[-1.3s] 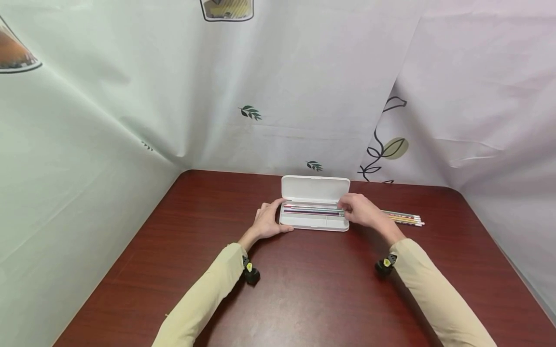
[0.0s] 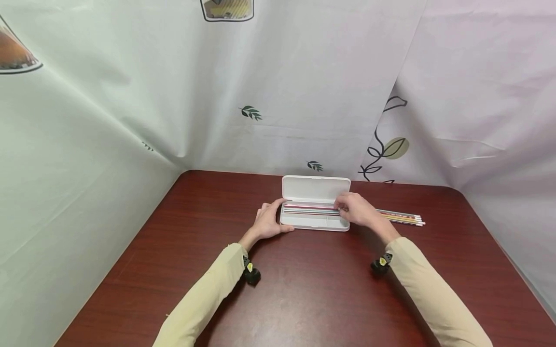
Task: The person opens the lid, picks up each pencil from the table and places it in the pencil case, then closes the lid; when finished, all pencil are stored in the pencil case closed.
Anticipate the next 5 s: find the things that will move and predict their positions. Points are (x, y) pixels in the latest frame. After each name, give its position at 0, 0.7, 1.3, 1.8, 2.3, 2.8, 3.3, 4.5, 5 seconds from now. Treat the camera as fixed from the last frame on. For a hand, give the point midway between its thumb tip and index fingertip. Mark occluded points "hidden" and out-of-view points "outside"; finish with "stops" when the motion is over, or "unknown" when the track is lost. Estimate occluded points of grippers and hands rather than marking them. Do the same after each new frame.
dark blue striped pencil: (388, 221) (388, 221) (388, 221) (388, 221) (388, 221) (389, 222) (388, 222) (369, 214) (349, 211)
right hand: (338, 212) (396, 222) (414, 228) (415, 228) (415, 228) (415, 229) (415, 231) (396, 222) (375, 219)

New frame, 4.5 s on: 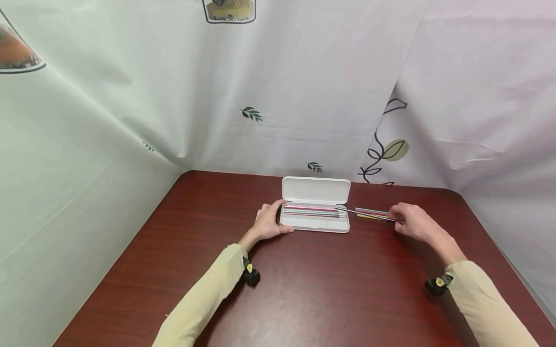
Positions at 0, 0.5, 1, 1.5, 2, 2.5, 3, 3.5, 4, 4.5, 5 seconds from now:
dark blue striped pencil: (369, 215) (349, 212) (327, 210) (316, 212) stops
right hand: (395, 224) (375, 220) (356, 217) (345, 217) (339, 217) (342, 215) (387, 219) (407, 225) (409, 226) stops

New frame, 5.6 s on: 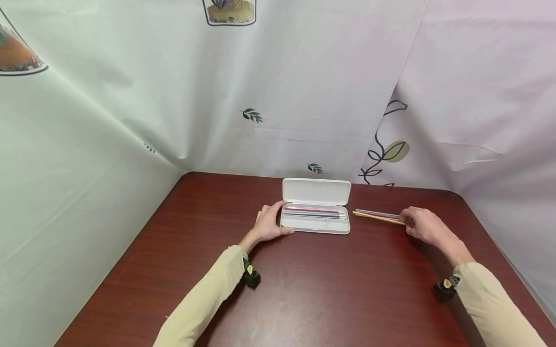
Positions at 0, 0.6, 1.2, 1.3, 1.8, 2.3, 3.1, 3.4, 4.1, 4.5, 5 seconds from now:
yellow pencil: (386, 220) (368, 215) (338, 210) (331, 210) (316, 209) stops
right hand: (407, 227) (388, 222) (360, 216) (356, 215) (340, 213) (332, 213) (358, 213) (390, 220) (410, 226) stops

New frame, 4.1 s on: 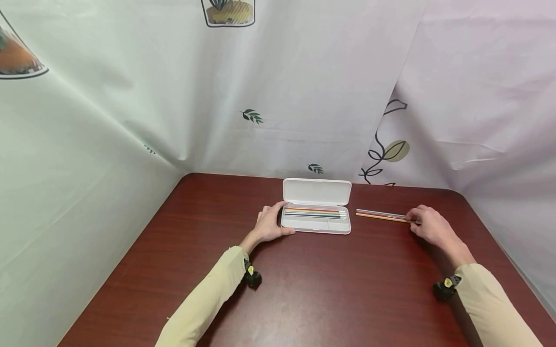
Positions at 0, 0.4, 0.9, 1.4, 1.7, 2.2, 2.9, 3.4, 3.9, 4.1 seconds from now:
orange-yellow pencil: (388, 219) (388, 219) (389, 220) (389, 220) (388, 219) (377, 215) (344, 211) (317, 210) stops
right hand: (411, 225) (411, 225) (411, 226) (411, 227) (410, 227) (401, 223) (370, 218) (345, 215) (337, 214) (337, 214)

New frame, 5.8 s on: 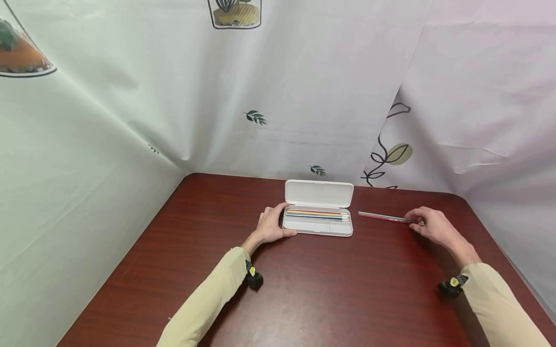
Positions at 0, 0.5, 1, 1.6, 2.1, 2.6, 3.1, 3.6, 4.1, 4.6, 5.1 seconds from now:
red striped pencil: (391, 219) (391, 219) (391, 220) (391, 221) (390, 220) (383, 219) (370, 216) (345, 214) (322, 210) (318, 210) (317, 210)
right hand: (409, 224) (410, 225) (409, 226) (410, 227) (409, 229) (403, 227) (390, 224) (365, 220) (346, 216) (336, 213) (331, 213)

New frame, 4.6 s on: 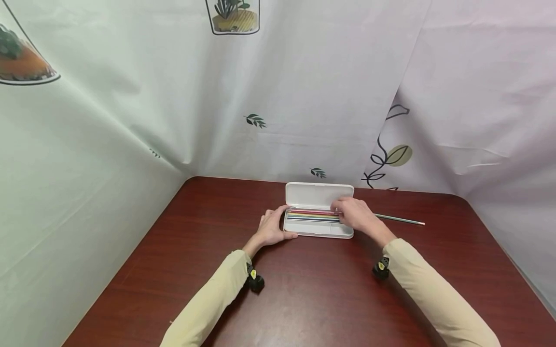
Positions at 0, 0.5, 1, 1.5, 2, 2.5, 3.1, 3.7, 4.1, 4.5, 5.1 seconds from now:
green striped pencil: (393, 218) (393, 218) (393, 218) (393, 218) (393, 218) (392, 217) (391, 218) (390, 217) (390, 217) (387, 218) (381, 218)
right hand: (336, 215) (332, 215) (360, 212) (395, 220) (406, 222) (408, 224) (409, 225) (409, 225) (409, 227) (407, 227) (400, 227)

